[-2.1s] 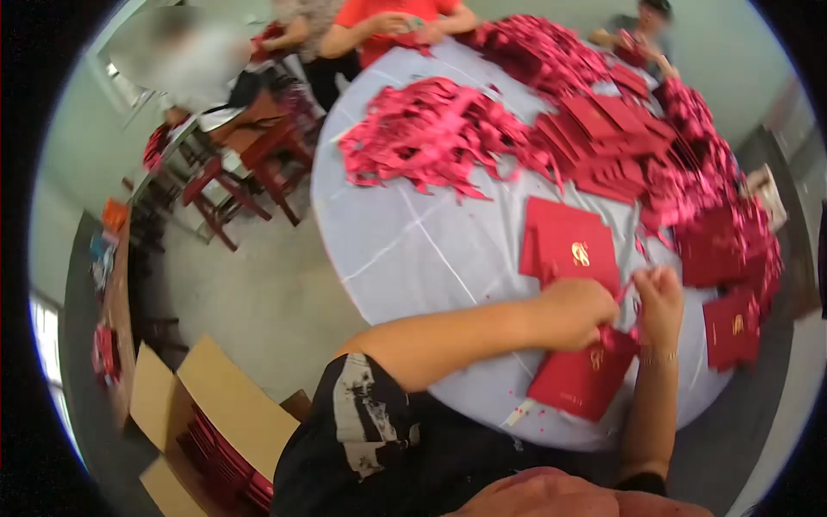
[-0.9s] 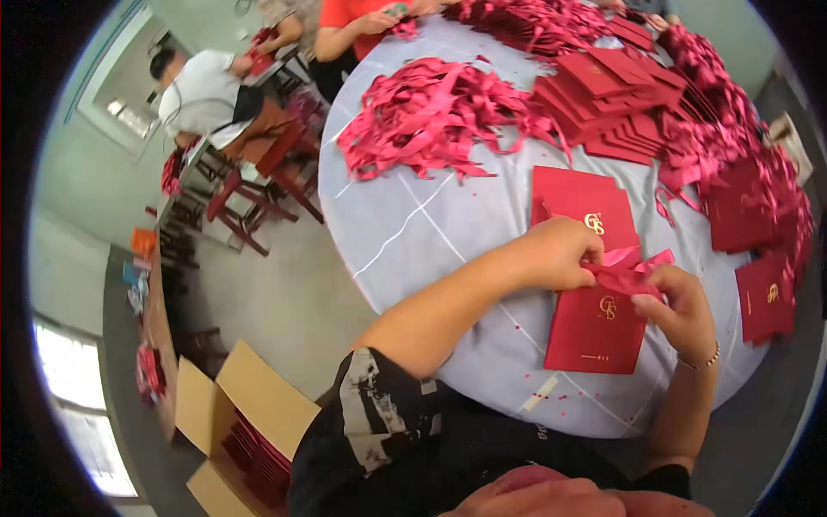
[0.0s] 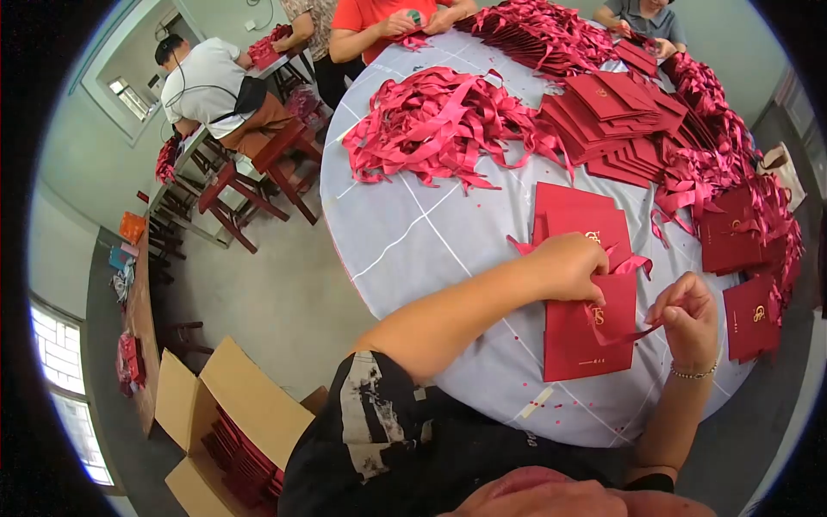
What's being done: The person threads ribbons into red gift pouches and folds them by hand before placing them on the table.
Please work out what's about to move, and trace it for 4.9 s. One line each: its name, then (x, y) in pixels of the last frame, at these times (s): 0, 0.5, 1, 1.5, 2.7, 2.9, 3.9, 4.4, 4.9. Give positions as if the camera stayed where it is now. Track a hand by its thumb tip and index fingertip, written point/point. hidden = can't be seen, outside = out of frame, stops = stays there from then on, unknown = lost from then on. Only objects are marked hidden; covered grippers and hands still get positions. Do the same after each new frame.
red gift pouch with gold logo: (589, 327) (607, 326) (610, 328) (613, 326) (587, 334) (601, 334) (645, 347) (638, 355) (635, 351)
pink satin ribbon: (627, 337) (623, 333) (613, 336) (609, 339) (612, 342) (602, 349) (620, 358) (616, 365) (623, 307)
left hand: (597, 303)/(597, 276) (587, 294)/(592, 277) (596, 290)/(594, 284) (595, 287)/(596, 281) (604, 290)/(597, 283) (604, 291)/(602, 283) (612, 322)/(622, 320) (611, 331)/(618, 325) (616, 318)/(616, 311)
right hand: (667, 308)/(674, 302) (640, 291)/(633, 284) (630, 299)/(621, 287) (622, 299)/(617, 292) (617, 290)/(619, 293) (622, 297)/(625, 296) (645, 307)/(654, 303) (644, 316)/(654, 320) (657, 252)/(652, 257)

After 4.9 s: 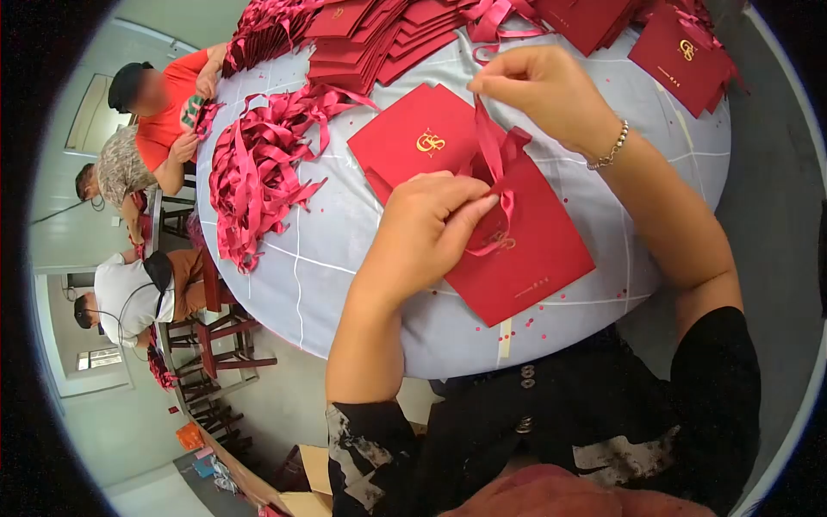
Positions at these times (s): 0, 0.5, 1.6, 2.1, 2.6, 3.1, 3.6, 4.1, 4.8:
red gift pouch with gold logo: (512, 244) (519, 251) (527, 182) (541, 164) (662, 48) (668, 60) stops
red gift pouch with gold logo: (421, 150) (421, 150) (421, 150) (421, 150) (421, 150) (435, 156) (430, 181) (462, 201) (491, 203)
pink satin ribbon: (499, 181) (508, 162) (487, 163) (488, 126) hidden hidden hidden hidden hidden
left hand: (487, 206)/(483, 198) (493, 210)/(495, 204) (423, 147)/(449, 161) (411, 138)/(412, 169) (408, 138)/(403, 148) (446, 168)/(391, 129) (443, 171)/(405, 118) (453, 176)/(424, 131) (452, 187)/(434, 159)
right hand: (479, 94)/(484, 102) (503, 77)/(500, 87) (522, 120)/(509, 134) (542, 88)/(521, 98) (724, 33)/(712, 15) (692, 72)/(721, 65) (491, 126)/(450, 77) (471, 143)/(439, 106) (489, 128)/(482, 124)

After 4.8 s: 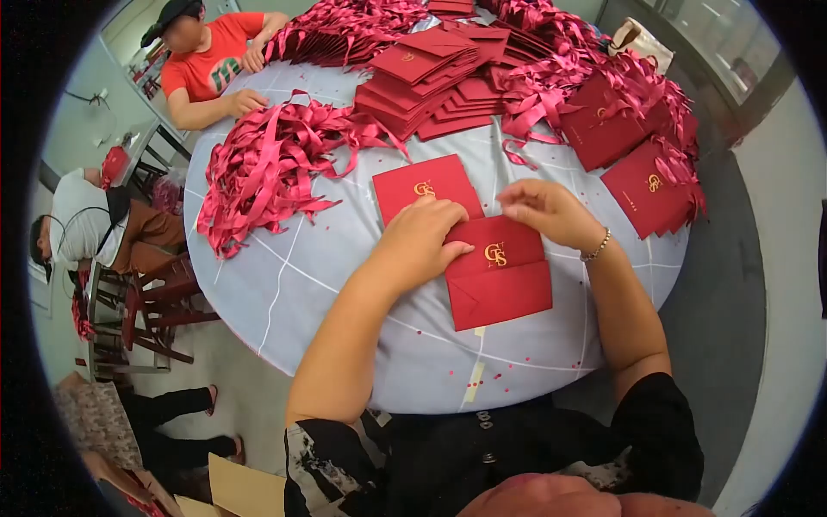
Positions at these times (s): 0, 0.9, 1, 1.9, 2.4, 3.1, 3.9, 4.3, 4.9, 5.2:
red gift pouch with gold logo: (498, 270) (458, 303) (459, 304) (508, 268) (517, 272) (468, 295) (478, 325) (488, 339) (488, 333) (460, 318)
pink satin ribbon: (519, 155) (500, 169) (469, 188) (519, 183) (520, 183) (498, 178) (490, 188) (493, 206) (497, 210) (486, 231)
left hand: (467, 248)/(460, 221) (473, 253)/(457, 228) (472, 253)/(456, 229) (470, 252)/(463, 226) (470, 250)/(468, 226) (472, 252)/(474, 234) (496, 269)/(492, 261) (508, 274)/(500, 266) (496, 264)/(501, 256) (474, 261)/(476, 245)
right hand: (509, 211)/(503, 206) (514, 195)/(503, 182) (491, 218)/(473, 193) (490, 236)/(485, 232) (486, 239)/(486, 240) (493, 239)/(500, 230) (513, 240)/(506, 227) (515, 238)/(500, 222) (510, 225)/(520, 214) (502, 194)/(492, 190)

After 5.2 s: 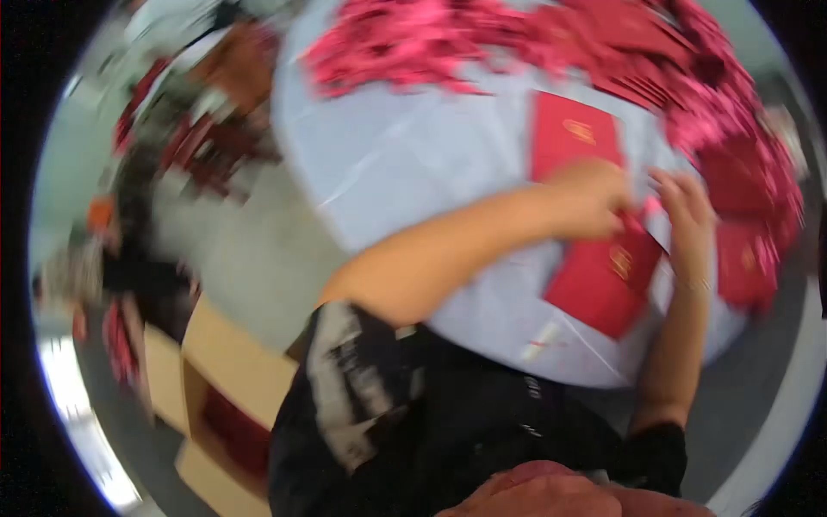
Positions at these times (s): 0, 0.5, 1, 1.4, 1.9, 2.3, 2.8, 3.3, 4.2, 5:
red gift pouch with gold logo: (607, 277) (608, 260) (604, 253) (589, 258) (589, 264) (594, 257) (599, 257) (598, 260) (589, 275) (584, 281)
pink satin ribbon: (649, 209) (635, 211) (626, 204) (635, 198) (676, 249) (618, 234) (617, 233) (622, 238) (643, 260) (638, 270)
left hand: (612, 229)/(620, 216) (595, 202)/(601, 197) (597, 187)/(591, 183) (589, 184)/(568, 178) (599, 215)/(598, 202) (600, 214)/(598, 201) (608, 212)/(607, 198) (608, 210)/(609, 195) (607, 237)/(610, 221) (611, 242)/(615, 227)
right hand: (666, 185)/(657, 176) (654, 215)/(657, 209) (657, 213)/(653, 199) (689, 203)/(688, 193) (708, 207)/(703, 191) (634, 221)/(628, 219) (632, 215)/(630, 214) (630, 212)/(637, 217) (633, 234)/(640, 221) (632, 246)/(640, 234)

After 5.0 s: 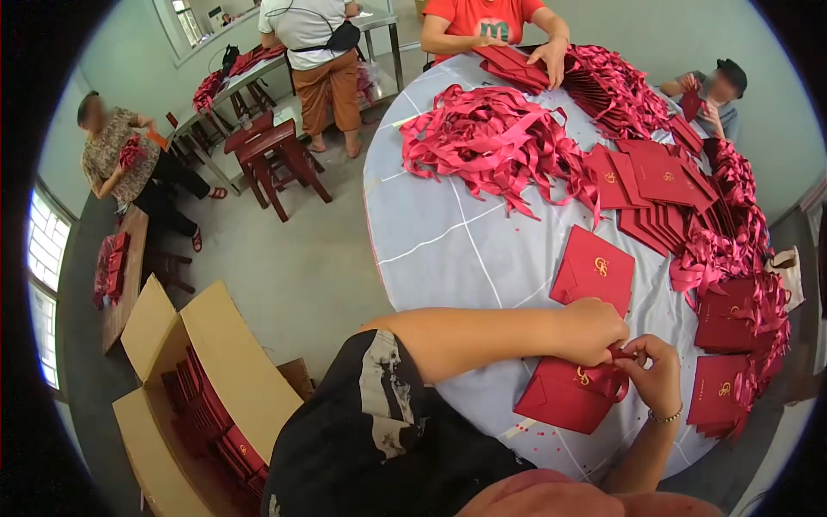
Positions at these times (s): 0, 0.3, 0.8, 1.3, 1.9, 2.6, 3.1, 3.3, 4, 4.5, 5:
red gift pouch with gold logo: (574, 386) (573, 390) (570, 407) (600, 394) (600, 376) (595, 415) (601, 412) (600, 415) (571, 423) (600, 399) (577, 359)
pink satin ribbon: (620, 384) (618, 381) (607, 391) (609, 380) (624, 352) (615, 408) (633, 399) (636, 403) (635, 372) (633, 353) (664, 309)
left hand: (604, 358)/(609, 347) (597, 372)/(596, 361) (599, 388)/(599, 379) (617, 354)/(606, 361) (614, 331)/(604, 338) (603, 401)/(616, 400) (611, 397)/(620, 392) (608, 401)/(618, 399) (606, 404)/(595, 397) (627, 362)/(614, 369) (609, 292)/(626, 279)
right hand: (620, 365)/(628, 356) (630, 355)/(629, 345) (646, 331)/(649, 333) (661, 323)/(662, 318) (622, 360)/(628, 355) (609, 350)/(582, 359) (624, 340)/(615, 353) (620, 346)/(609, 342) (613, 342)/(607, 339) (648, 324)/(642, 320) (689, 325)/(682, 315)

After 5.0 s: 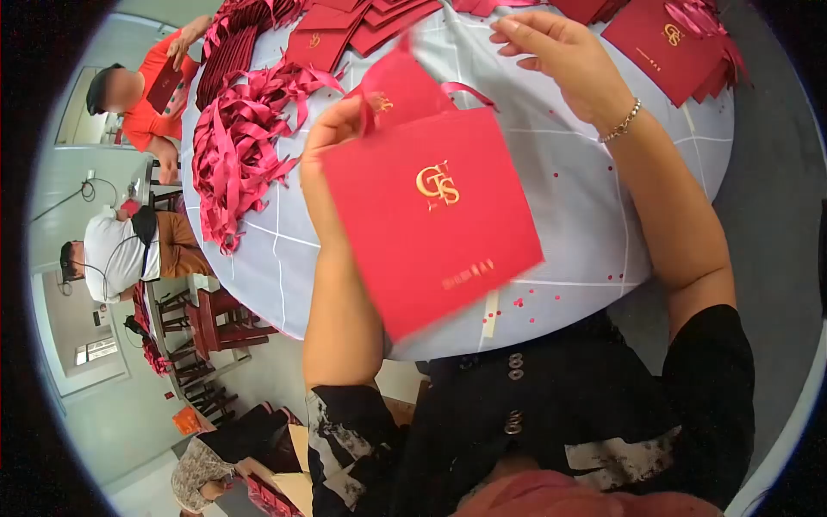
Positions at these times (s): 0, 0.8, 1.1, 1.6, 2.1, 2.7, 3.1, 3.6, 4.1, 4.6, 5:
red gift pouch with gold logo: (433, 220) (437, 199) (434, 198) (444, 196) (447, 195) (447, 188) (446, 171) (455, 166) (464, 168) (474, 178) (473, 183)
pink satin ribbon: (401, 78) (358, 137) (358, 137) (358, 137) (357, 130) (355, 122) (354, 117) (363, 107) (383, 94) (409, 99) (403, 105)
pink satin ribbon: hidden (463, 2) (499, 16) (537, 43) (416, 111) (477, 63) (501, 54) (527, 83) (540, 80) (547, 93) (544, 94)
left hand: (368, 136)/(364, 103) (440, 167)/(414, 132) (433, 169)/(404, 134) (440, 163)/(405, 130) (437, 162)/(413, 133) (435, 169)/(408, 130) (410, 156)/(404, 134) (415, 156)/(402, 129) (421, 158)/(408, 128) (421, 159)/(412, 131) (421, 159)/(417, 130)
right hand: (511, 25)/(495, 26) (490, 19)/(467, 1) (517, 29)/(517, 25) (561, 86)/(554, 62) (441, 147)/(441, 141) (445, 125)/(452, 118) (436, 99)/(424, 93) (426, 145)/(429, 144) (431, 140)/(435, 143) (443, 145)/(447, 148) (440, 140)/(445, 140)

